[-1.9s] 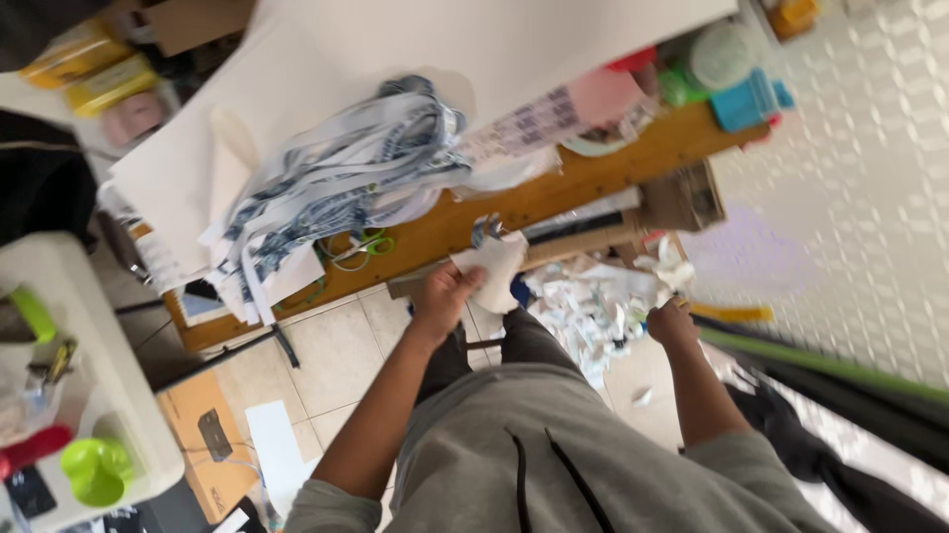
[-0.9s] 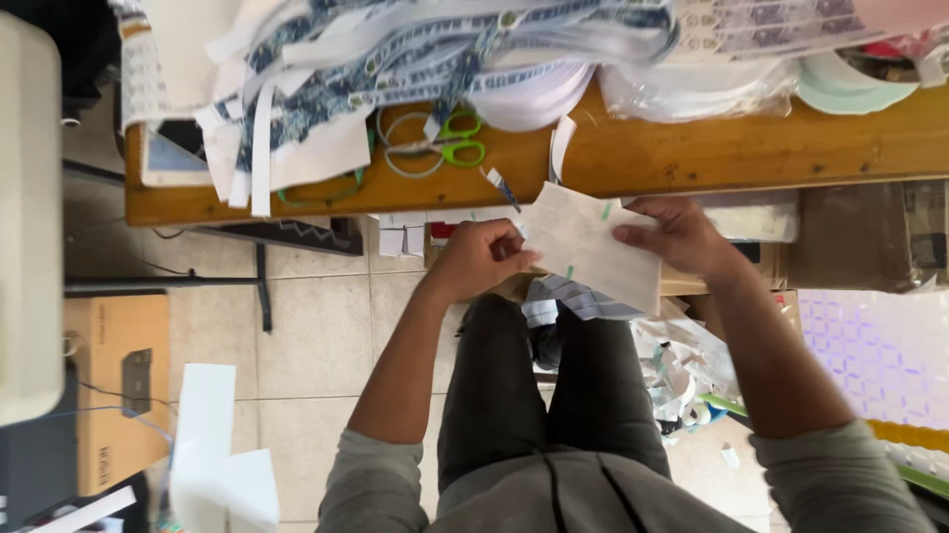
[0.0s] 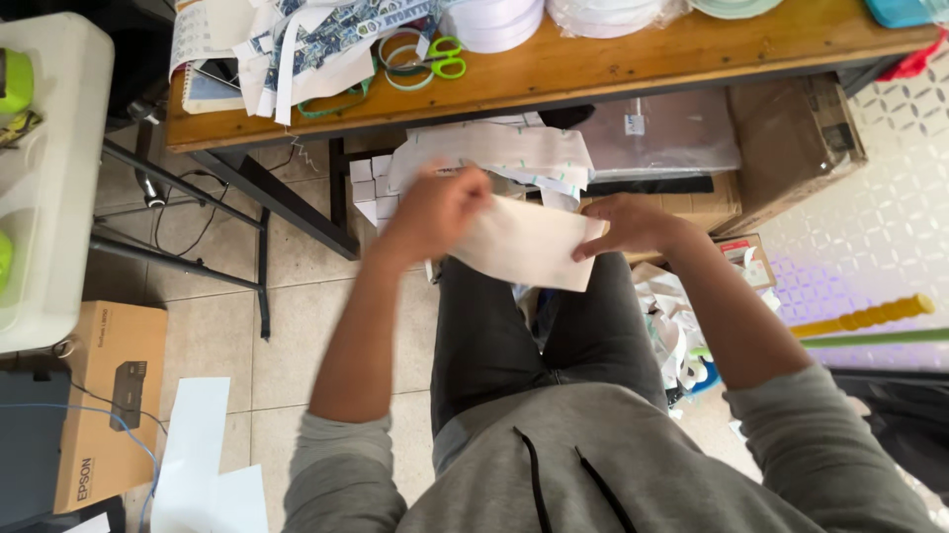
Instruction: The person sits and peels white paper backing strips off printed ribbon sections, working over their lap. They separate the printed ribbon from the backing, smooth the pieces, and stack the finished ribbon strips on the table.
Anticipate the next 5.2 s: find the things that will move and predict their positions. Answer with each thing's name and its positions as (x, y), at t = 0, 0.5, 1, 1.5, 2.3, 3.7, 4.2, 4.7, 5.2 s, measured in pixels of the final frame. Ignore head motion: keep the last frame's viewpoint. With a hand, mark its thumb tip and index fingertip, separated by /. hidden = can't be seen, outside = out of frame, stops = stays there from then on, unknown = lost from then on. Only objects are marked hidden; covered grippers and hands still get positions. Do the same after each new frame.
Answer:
printed ribbons with white paper backing: (531, 241) (589, 229) (621, 299) (570, 280) (545, 272) (538, 275) stops
left hand: (484, 199)/(479, 198) (368, 203)/(362, 196) (428, 278)/(420, 272) (437, 263)/(431, 262) (427, 327)/(421, 321) (422, 260)/(421, 264) (364, 282)/(362, 275) (427, 323)/(413, 311) (375, 367)/(370, 373)
right hand: (578, 259)/(583, 220) (782, 194)/(803, 193) (799, 258)/(809, 264) (685, 246)/(695, 233) (450, 295)/(438, 260) (722, 260)/(752, 239) (446, 302)/(439, 260) stops

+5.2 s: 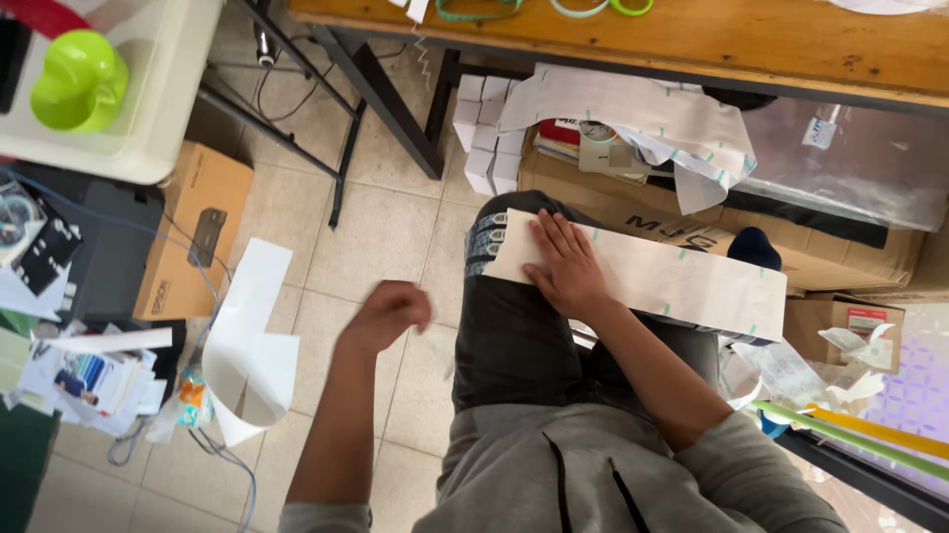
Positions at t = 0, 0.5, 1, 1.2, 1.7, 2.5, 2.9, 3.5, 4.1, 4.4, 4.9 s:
printed ribbons with white paper backing: (635, 271) (661, 270) (641, 286) (628, 282) (638, 271) (636, 268) (634, 267) (633, 268) (663, 273) (652, 273) (653, 272)
large torn white backing piece: hidden hidden hidden hidden hidden (539, 367) (767, 315) (798, 330) hidden hidden hidden
crumpled white backing piece: hidden hidden hidden hidden hidden hidden hidden hidden hidden (453, 249) (556, 238)
left hand: (431, 312)/(424, 315) (604, 292)/(604, 283) (579, 249)/(577, 224) (547, 251)/(542, 219) (508, 222)/(510, 216) (533, 339)/(533, 335) (547, 259)/(541, 236) (576, 239)/(574, 218) (538, 273)/(533, 270) (458, 241)/(457, 243) (559, 250)/(547, 240)
right hand: (528, 266)/(536, 220) (633, 283)/(619, 277) (891, 436)/(925, 413) (869, 382)/outside (525, 256)/(528, 217) (544, 250)/(550, 204) (788, 329)/(784, 333) (696, 279)/(724, 242) (582, 249)/(591, 216) (583, 250)/(592, 218) (567, 253)/(570, 209)

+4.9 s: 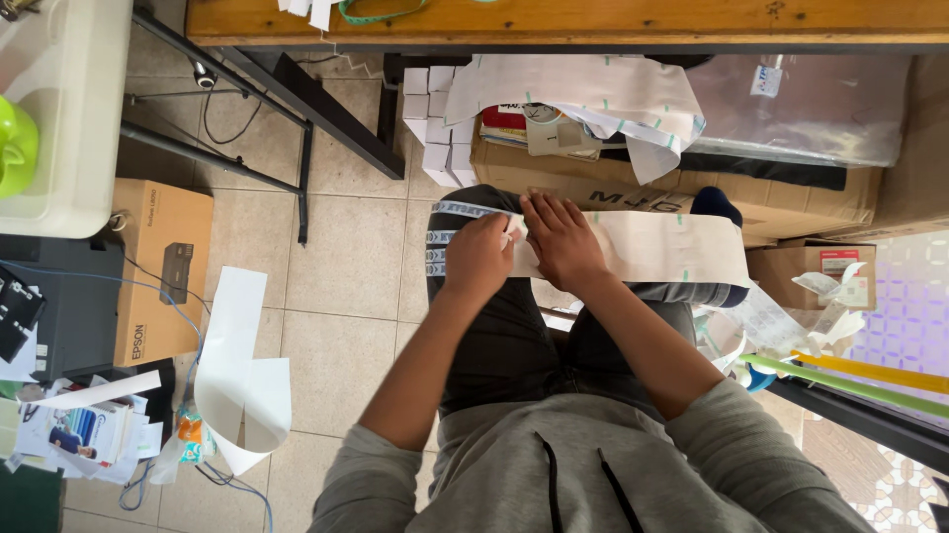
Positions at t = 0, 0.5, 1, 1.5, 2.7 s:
crumpled white backing piece: (513, 227) (375, 266) (281, 237) (743, 305) hidden
left hand: (518, 238)/(505, 229) (359, 241)/(359, 230) (269, 236)/(272, 218) (676, 330)/(669, 258) (570, 309)/(570, 304)
right hand: (528, 239)/(524, 194) (526, 231)/(531, 192) (545, 220)/(556, 177) (726, 309)/(728, 294) (605, 215)/(608, 197)

